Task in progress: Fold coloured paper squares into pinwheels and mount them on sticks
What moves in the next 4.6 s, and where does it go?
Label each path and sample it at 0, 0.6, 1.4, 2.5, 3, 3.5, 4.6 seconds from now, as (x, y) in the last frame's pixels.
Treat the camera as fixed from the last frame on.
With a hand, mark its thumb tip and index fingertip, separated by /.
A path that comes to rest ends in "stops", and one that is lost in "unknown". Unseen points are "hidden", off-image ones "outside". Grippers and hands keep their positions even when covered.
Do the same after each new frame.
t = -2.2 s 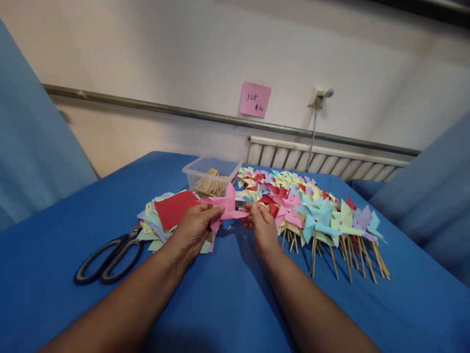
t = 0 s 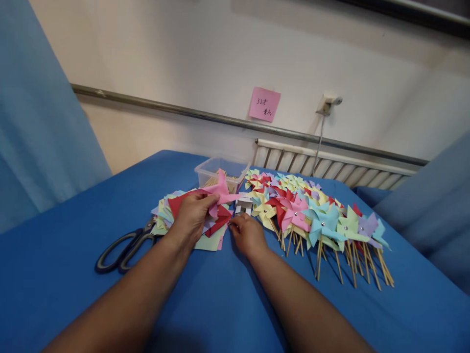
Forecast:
pink paper pinwheel: (220, 193) (226, 197) (241, 208) (247, 214) (250, 212) stops
left hand: (223, 196)/(219, 198) (228, 200)/(223, 202) (242, 211)/(234, 214) (253, 219)/(246, 224) (254, 219)/(248, 222) (252, 219)/(245, 223) (249, 223)/(250, 220)
right hand: (232, 225)/(227, 223) (233, 222)/(232, 224) (246, 226)/(244, 226) (254, 222)/(252, 224) stops

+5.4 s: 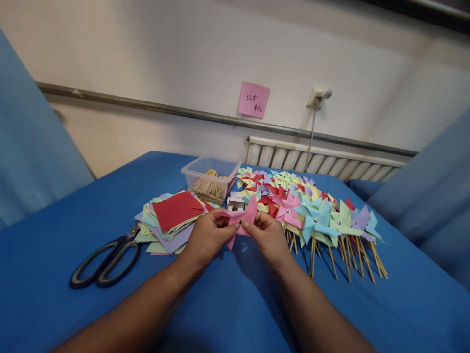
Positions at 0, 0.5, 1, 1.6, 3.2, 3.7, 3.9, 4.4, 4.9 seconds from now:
pink paper pinwheel: (242, 220) (242, 210) (230, 215) (226, 214) (239, 233) (225, 215) (226, 209) (222, 207) (233, 215)
wooden stick: hidden hidden hidden hidden hidden (225, 218) (228, 244) (230, 238) (238, 242)
left hand: (246, 224)/(241, 221) (237, 214)/(231, 213) unknown
right hand: (242, 221)/(246, 225) (253, 219)/(250, 220) (240, 221)/(235, 221) (243, 230)/(231, 219) unknown

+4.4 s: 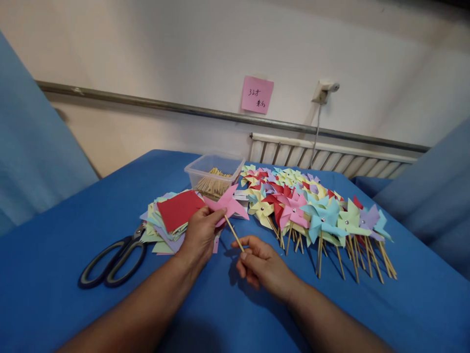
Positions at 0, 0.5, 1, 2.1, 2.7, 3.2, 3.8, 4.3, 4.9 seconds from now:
pink paper pinwheel: (227, 206) (238, 214) (242, 217) stops
wooden stick: (236, 238) (244, 242) (249, 254) (249, 253) (249, 253) (251, 253) stops
left hand: (230, 209)/(225, 210) (241, 216)/(237, 218) (245, 221)/(239, 222) (246, 223)/(239, 227) stops
right hand: (235, 251)/(232, 248) (244, 236)/(236, 244) (246, 233)/(242, 240) (245, 233)/(244, 242) (243, 235)/(245, 243) (243, 234)/(246, 243) stops

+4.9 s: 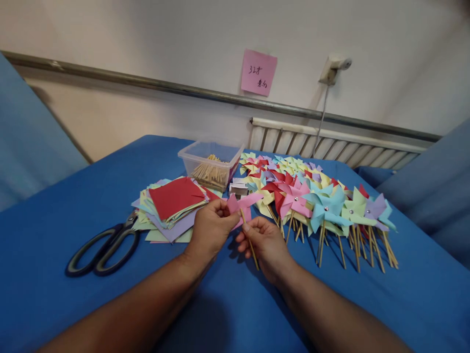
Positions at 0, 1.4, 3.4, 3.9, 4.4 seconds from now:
pink paper pinwheel: (242, 207) (250, 199) (232, 197) (233, 197) (238, 194)
left hand: (242, 212)/(234, 216) (236, 197)/(230, 190) unknown
right hand: (241, 222)/(246, 231) (253, 211)/(247, 221) (230, 223)/(236, 224) (233, 223)/(235, 225) unknown

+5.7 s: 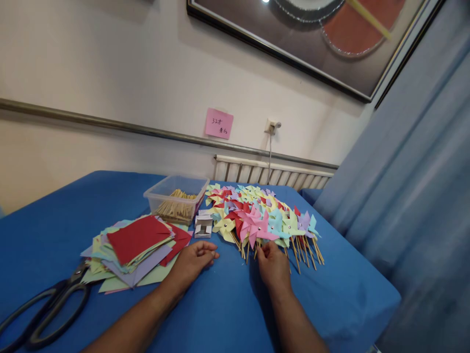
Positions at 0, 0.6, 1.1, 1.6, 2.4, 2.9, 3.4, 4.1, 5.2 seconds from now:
small white pin box: (203, 227) (203, 227) (203, 227) (203, 227) (202, 233) (198, 237) (202, 236) (204, 237) (203, 242)
left hand: (218, 252)/(217, 250) (221, 270)/(224, 267) (174, 238)/(174, 230) (168, 240)/(160, 244) (197, 242)/(198, 247) (197, 241)/(200, 232) (199, 245)/(202, 250) (201, 233)/(203, 230) (200, 240)/(200, 237)
right hand: (261, 247)/(260, 253) (244, 252)/(247, 264) (207, 236)/(207, 252) (183, 268)/(186, 277) (208, 241)/(215, 229) (203, 244)/(206, 238) (202, 240)/(204, 243) (204, 236)/(204, 240) (207, 234)/(207, 237)

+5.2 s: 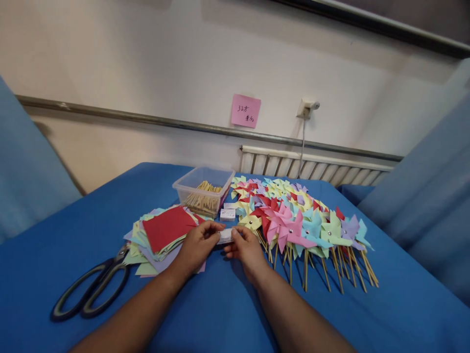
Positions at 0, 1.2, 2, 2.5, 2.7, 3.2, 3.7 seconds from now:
left hand: (223, 234)/(223, 230) (224, 236)/(225, 232) (226, 234)/(227, 232) (227, 239)/(226, 239) (221, 228)/(227, 220) (229, 219)/(231, 215) (227, 219)/(227, 209)
right hand: (230, 228)/(231, 230) (232, 227)/(230, 233) (232, 233)/(231, 232) (228, 233)/(229, 231) (228, 243)/(227, 230) (231, 245)/(231, 233) (235, 245)/(234, 229)

